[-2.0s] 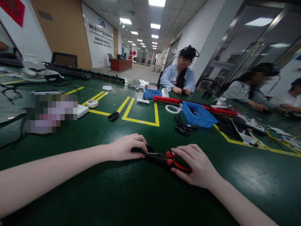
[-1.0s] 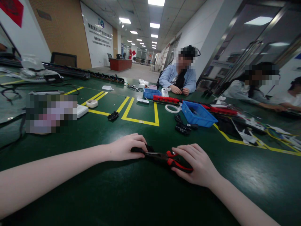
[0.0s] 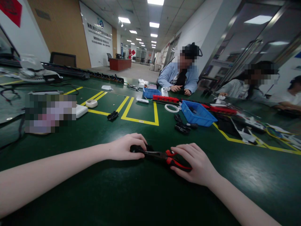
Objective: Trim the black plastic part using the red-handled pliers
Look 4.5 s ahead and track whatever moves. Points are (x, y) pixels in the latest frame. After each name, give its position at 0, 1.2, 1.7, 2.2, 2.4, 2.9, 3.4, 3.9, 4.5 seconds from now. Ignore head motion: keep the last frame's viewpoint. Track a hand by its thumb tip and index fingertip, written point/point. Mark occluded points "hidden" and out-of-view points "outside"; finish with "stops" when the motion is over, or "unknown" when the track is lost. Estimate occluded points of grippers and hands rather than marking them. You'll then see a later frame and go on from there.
red-handled needle-nose pliers: (167, 157) (166, 157) (166, 158) (169, 154) (171, 153) (169, 152) (173, 152) (174, 152) (168, 155)
right hand: (172, 165)/(171, 149) (172, 165)/(171, 150) (172, 166)/(171, 151) (173, 163)/(174, 146) (174, 161)/(176, 145) (177, 158)/(175, 145) (179, 160)/(180, 145) (176, 160)/(175, 146) (170, 164)/(171, 148)

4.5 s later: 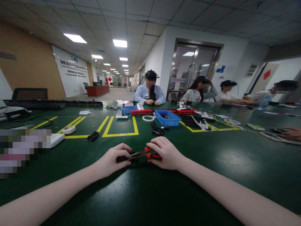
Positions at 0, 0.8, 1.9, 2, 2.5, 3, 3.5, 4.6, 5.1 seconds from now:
red-handled needle-nose pliers: (146, 153) (148, 155) (148, 158) stops
right hand: (149, 161)/(147, 146) (150, 163)/(147, 147) (152, 165)/(146, 150) (152, 166)/(145, 151) (153, 166)/(146, 152) (152, 165)/(146, 152) (152, 167)/(145, 154) (153, 167)/(145, 150) (152, 172)/(147, 136)

